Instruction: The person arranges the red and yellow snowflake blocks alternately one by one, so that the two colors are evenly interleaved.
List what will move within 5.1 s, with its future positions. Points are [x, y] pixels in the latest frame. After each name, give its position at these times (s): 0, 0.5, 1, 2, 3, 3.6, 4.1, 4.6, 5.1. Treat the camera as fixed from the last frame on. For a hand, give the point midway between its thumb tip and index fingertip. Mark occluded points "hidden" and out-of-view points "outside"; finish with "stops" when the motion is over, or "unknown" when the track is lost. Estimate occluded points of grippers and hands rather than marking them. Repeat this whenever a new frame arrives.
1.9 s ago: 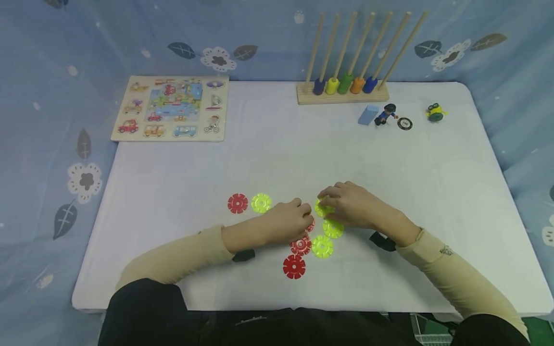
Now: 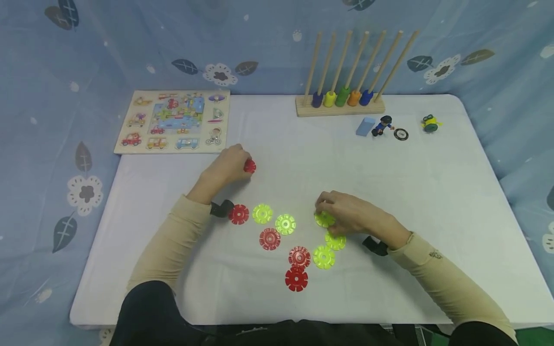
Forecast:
yellow snowflake block: [325, 218] [326, 194] [287, 163] [262, 165] stops
red snowflake block: [269, 239] [269, 239] [269, 239] [269, 239] [269, 239] [267, 242] [267, 246] [295, 222] [298, 174]
left hand: [250, 169] [248, 169] [248, 171] [247, 172] [247, 172] [245, 173] [256, 165] [264, 170] [264, 170]
right hand: [324, 225] [324, 197] [285, 165] [261, 167] [278, 225] [267, 249] [268, 249] [295, 225] [298, 178]

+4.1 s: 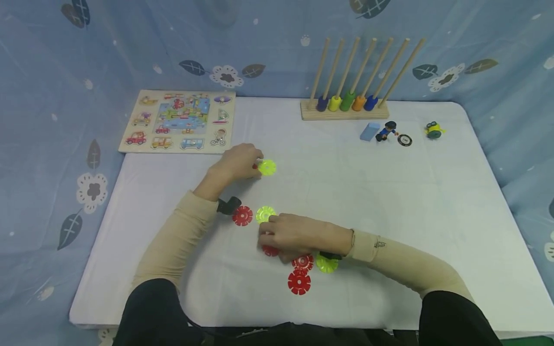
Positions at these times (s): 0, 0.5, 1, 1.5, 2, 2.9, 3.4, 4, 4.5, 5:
red snowflake block: [271, 248] [299, 224] [303, 176] [286, 169] stops
yellow snowflake block: [288, 227] [288, 227] [288, 227] [288, 227] [288, 227] [285, 230] [301, 209] [306, 170] stops
right hand: [272, 251] [299, 227] [302, 180] [285, 172] [287, 172] [283, 238] [299, 213] [304, 173] [306, 174] [303, 237]

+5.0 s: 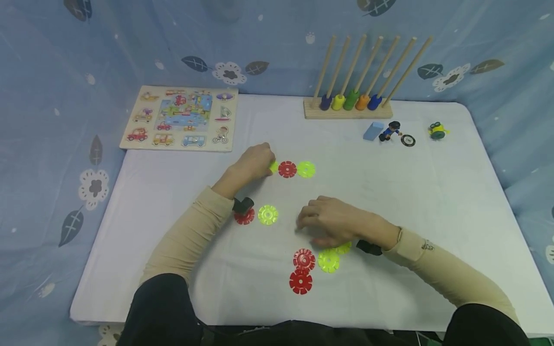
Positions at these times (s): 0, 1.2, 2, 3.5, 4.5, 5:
red snowflake block: [304, 259] [322, 208] [324, 169] stops
yellow snowflake block: [342, 246] [342, 246] [342, 246] [339, 247] [352, 189] [342, 172]
right hand: [306, 237] [321, 213] [323, 174] [335, 255] [349, 192] [340, 175]

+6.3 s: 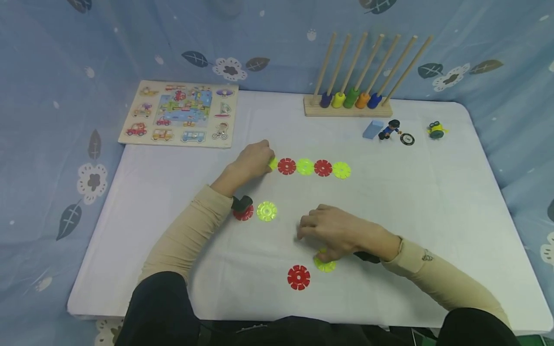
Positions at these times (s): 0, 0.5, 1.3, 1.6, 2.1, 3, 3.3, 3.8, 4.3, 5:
red snowflake block: [299, 277] [298, 280] [303, 237] [331, 187] [359, 167] [360, 172] stops
yellow snowflake block: [325, 260] [325, 260] [325, 260] [325, 260] [325, 260] [325, 260] [325, 260] [325, 260] [325, 265] [351, 199]
right hand: [309, 251] [296, 284] [304, 244] [329, 192] [358, 169] [358, 175] [337, 195] [324, 253] [322, 267] [350, 204]

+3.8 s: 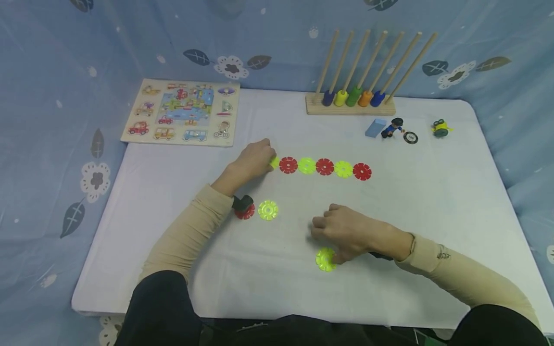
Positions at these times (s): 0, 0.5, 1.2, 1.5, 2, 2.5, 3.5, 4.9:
yellow snowflake block: [326, 259] [326, 265] [352, 198] [382, 174] [384, 172] [382, 172] stops
red snowflake block: [245, 210] [245, 210] [245, 210] [245, 210] [245, 210] [245, 210] [245, 210] [264, 228]
right hand: [325, 253] [323, 267] [351, 204] [381, 179] [383, 175] [380, 174] [302, 219] [267, 234]

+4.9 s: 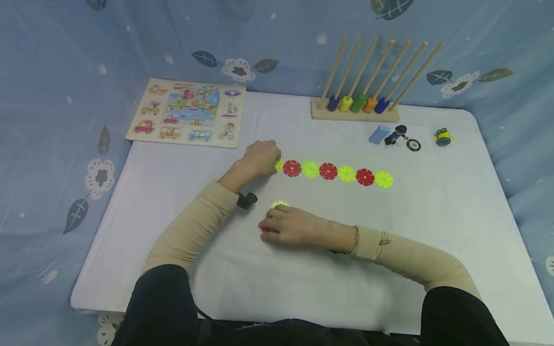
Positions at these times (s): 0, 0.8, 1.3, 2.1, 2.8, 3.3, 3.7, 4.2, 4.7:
red snowflake block: [267, 230] [279, 239] [322, 201] [402, 178] stops
yellow snowflake block: [279, 207] [279, 207] [279, 207] [279, 207] [279, 207] [279, 207] [279, 207] [286, 209] [293, 219]
right hand: [271, 236] [280, 241] [319, 209] [399, 179] [396, 179] [342, 187] [294, 205] [281, 221] [286, 223]

